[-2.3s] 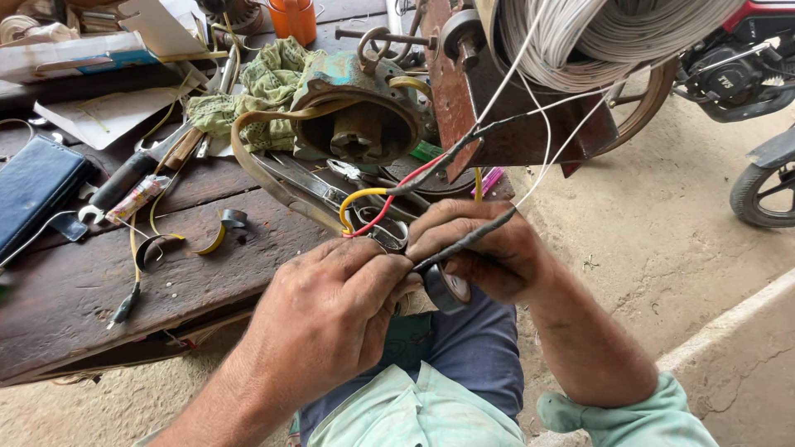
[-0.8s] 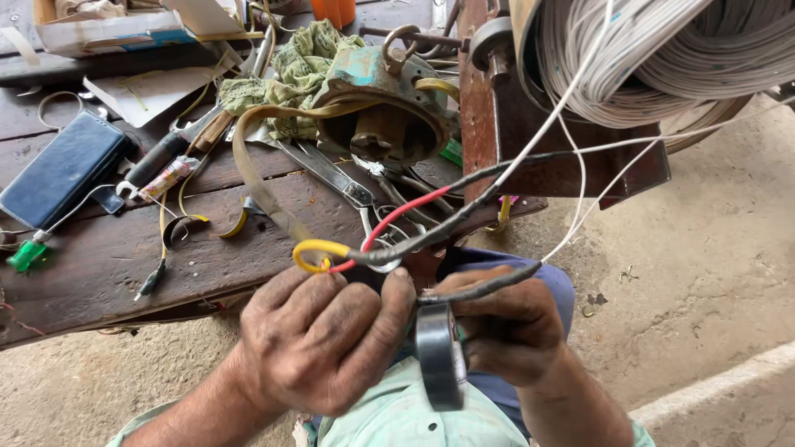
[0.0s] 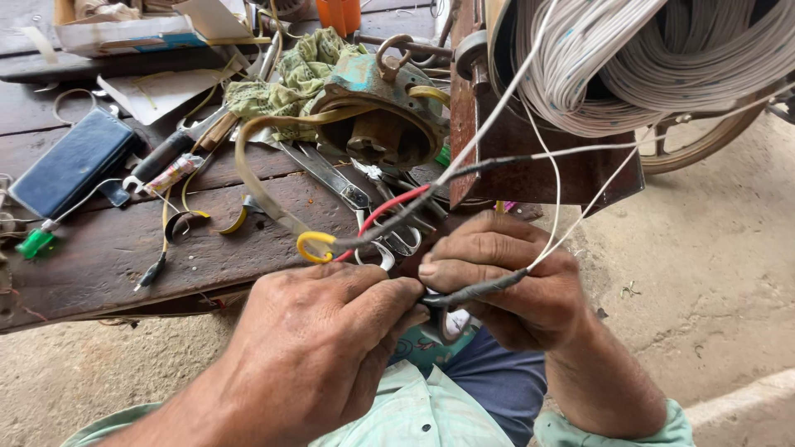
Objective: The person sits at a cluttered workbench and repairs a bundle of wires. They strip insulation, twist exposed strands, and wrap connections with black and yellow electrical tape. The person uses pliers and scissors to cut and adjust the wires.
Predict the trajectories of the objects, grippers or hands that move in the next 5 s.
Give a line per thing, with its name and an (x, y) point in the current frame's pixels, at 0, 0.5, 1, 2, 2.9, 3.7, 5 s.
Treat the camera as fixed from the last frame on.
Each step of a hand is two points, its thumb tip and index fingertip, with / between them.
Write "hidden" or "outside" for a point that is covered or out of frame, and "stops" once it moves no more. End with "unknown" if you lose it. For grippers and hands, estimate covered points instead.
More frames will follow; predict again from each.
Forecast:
black electrical tape roll: (448, 320) (403, 287) (451, 308) (449, 287) hidden (488, 314) (493, 336)
bundle of colored wires with taped splices: (373, 230) (380, 223) (381, 220) (347, 220) (341, 209) (338, 208) (345, 204)
left hand: (402, 329)/(408, 293) (382, 317)/(395, 285) (404, 326)/(412, 277) (404, 317)/(416, 276) (414, 321)/(431, 273) (415, 293)/(439, 256) (426, 311)/(446, 278)
right hand: (449, 294)/(439, 270) (440, 323)/(444, 240) (453, 296)/(440, 260) (470, 304)/(427, 264) (481, 255)/(474, 216) (505, 276)/(474, 263) (535, 352)/(497, 291)

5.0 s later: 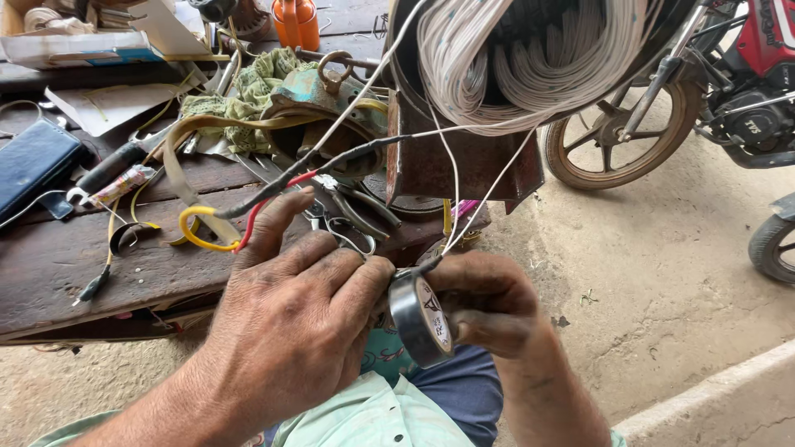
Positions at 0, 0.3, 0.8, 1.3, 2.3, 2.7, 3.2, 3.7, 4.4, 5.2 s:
black electrical tape roll: (420, 318) (424, 308) (432, 293) (437, 312) (428, 293) (433, 302) (446, 292) (459, 284) (407, 228) (451, 281)
bundle of colored wires with taped splices: (280, 199) (290, 207) (298, 202) (297, 199) (292, 197) (287, 198) (294, 206) (279, 173) (283, 199) (255, 165)
left hand: (361, 300)/(379, 268) (377, 317)/(399, 276) (408, 291)/(386, 288) (378, 300)/(395, 254) (403, 291)/(396, 274) (375, 289)/(386, 247) (410, 306)/(408, 266) (403, 275)/(409, 246) (417, 300)/(406, 276) (376, 268)/(387, 234)
right hand: (458, 331)/(423, 276) (411, 255)/(391, 229) (444, 280)/(416, 250) (479, 309)/(438, 276) (449, 274)/(421, 249) (475, 298)/(435, 266) (427, 234)/(400, 220) (452, 263)/(430, 250) (443, 245)/(440, 273) (456, 234)/(424, 226)

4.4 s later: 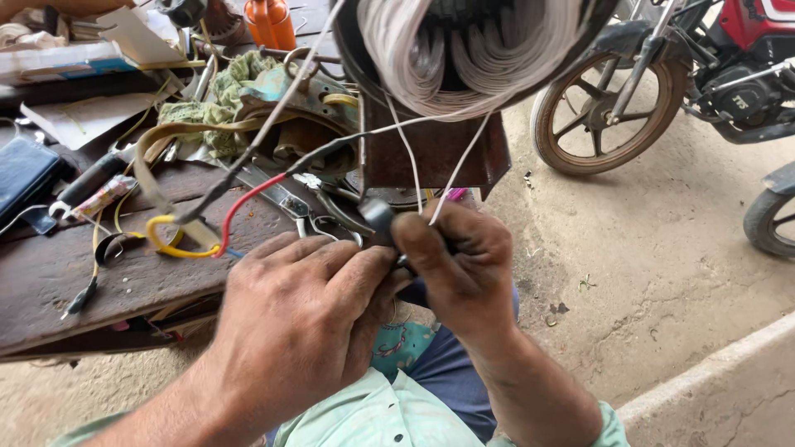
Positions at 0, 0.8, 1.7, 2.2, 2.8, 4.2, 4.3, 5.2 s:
black electrical tape roll: (381, 221) (427, 271) (367, 219) (398, 246) (433, 268) (353, 194) (354, 187) (387, 250)
bundle of colored wires with taped splices: (251, 199) (217, 165) (238, 187) (247, 188) (221, 159) (229, 185) (225, 179) (225, 201)
left hand: (390, 291)/(378, 267) (347, 262)/(355, 227) (381, 289)/(369, 261) (375, 279)/(366, 268) (376, 268)/(377, 230) (361, 275)/(356, 228) (361, 260)/(353, 216) (373, 238)/(378, 200)
right hand: (417, 235)/(417, 264) (428, 224)/(397, 218) (438, 198)/(409, 164) (437, 227)/(394, 211) (450, 238)/(413, 229) (381, 222)/(373, 185) (388, 216)/(381, 181) (407, 225)/(393, 215)

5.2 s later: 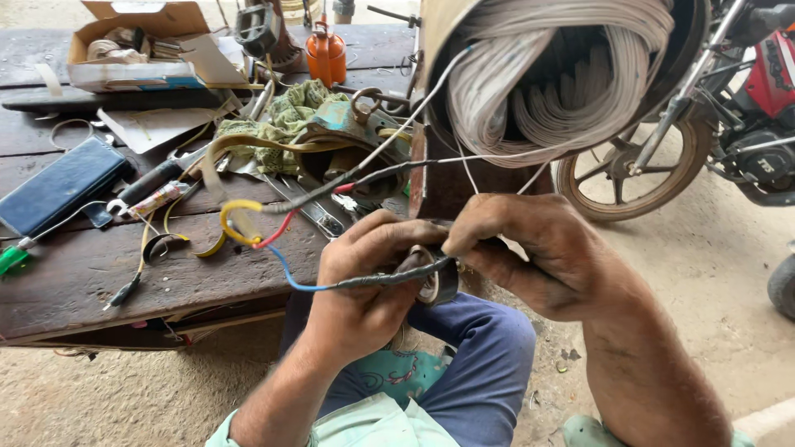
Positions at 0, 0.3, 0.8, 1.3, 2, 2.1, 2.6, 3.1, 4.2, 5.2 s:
black electrical tape roll: (435, 277) (456, 301) (448, 285) (412, 245) (410, 301) (402, 297) (390, 239) (447, 318) (437, 308) (418, 269)
bundle of colored wires with taped splices: (298, 217) (303, 213) (303, 211) (306, 215) (314, 209) (307, 205) (318, 200) (330, 237) (329, 237) (333, 230)
left hand: (422, 265)/(432, 230) (447, 291)/(445, 253) (433, 271)/(430, 270) (404, 251)/(382, 232) (405, 305)/(424, 304) (396, 290)/(406, 260) (390, 275)/(381, 226) (425, 310)/(434, 277) (429, 295)/(436, 263) (402, 273)/(419, 234)
right hand: (459, 256)/(449, 246) (460, 255)/(444, 249) (445, 274)/(453, 230) (432, 252)/(452, 244) (446, 272)/(441, 247) (448, 270)/(440, 240) (411, 278)/(448, 268) (452, 279)/(441, 259) (445, 278)/(429, 270) (410, 285)/(429, 254)

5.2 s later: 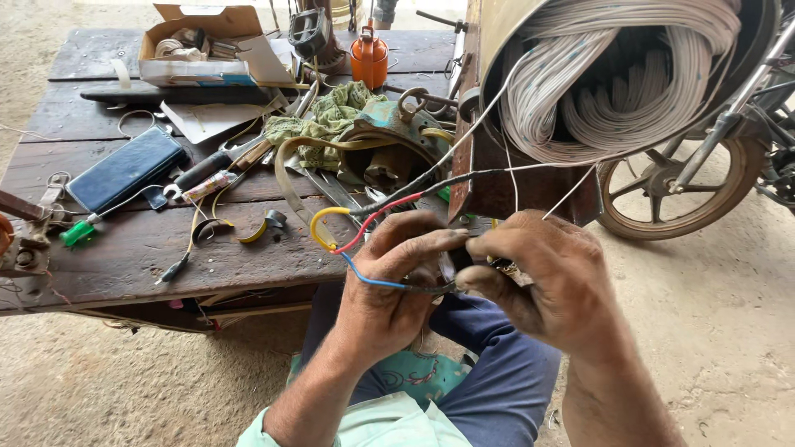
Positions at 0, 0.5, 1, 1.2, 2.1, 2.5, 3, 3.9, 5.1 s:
black electrical tape roll: (457, 261) (461, 307) (452, 287) (447, 249) (442, 313) (442, 325) (442, 341) (447, 328) (440, 350)
bundle of colored wires with taped splices: (379, 217) (369, 217) (379, 224) (387, 234) (380, 224) (382, 226) (385, 231) (391, 242) (402, 245)
left hand: (440, 265)/(460, 226) (449, 292)/(462, 262) (432, 297)/(434, 254) (439, 297)/(443, 243) (444, 301)/(460, 298) (444, 299)/(459, 258) (446, 328)/(459, 324) (429, 314)/(433, 287) (430, 331)/(435, 309)
right hand: (451, 274)/(470, 246) (473, 286)/(467, 263) (459, 291)/(466, 257) (451, 278)/(474, 267) (453, 311)/(460, 270) (445, 281)/(470, 274) (478, 311)/(458, 287) (459, 303)/(446, 287) (453, 314)/(444, 296)

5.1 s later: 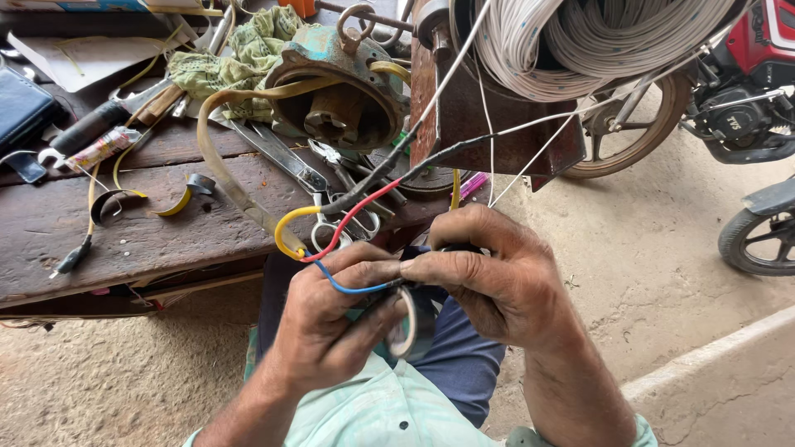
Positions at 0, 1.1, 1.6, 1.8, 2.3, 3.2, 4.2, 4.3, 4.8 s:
black electrical tape roll: (411, 323) (406, 331) (416, 292) (421, 275) (414, 312) (433, 324) (429, 312) (428, 312) (372, 233)
bundle of colored wires with taped splices: (358, 209) (379, 222) (391, 225) (390, 224) (388, 223) (380, 222) (380, 217) (379, 216) (354, 196)
left hand: (399, 304)/(402, 278) (402, 316)/(410, 305) (412, 333)/(424, 229) (393, 309)/(420, 252) (410, 294)/(417, 313) (419, 366)/(407, 334) (398, 333)/(412, 320) (402, 329)/(410, 317) (392, 279)/(387, 250)
right hand: (423, 284)/(413, 265) (435, 303)/(420, 277) (408, 271)/(431, 271) (421, 282)/(440, 262) (414, 311)/(424, 270) (426, 296)/(437, 273) (424, 305)/(437, 272) (425, 305)/(437, 272) (462, 256)/(470, 260)

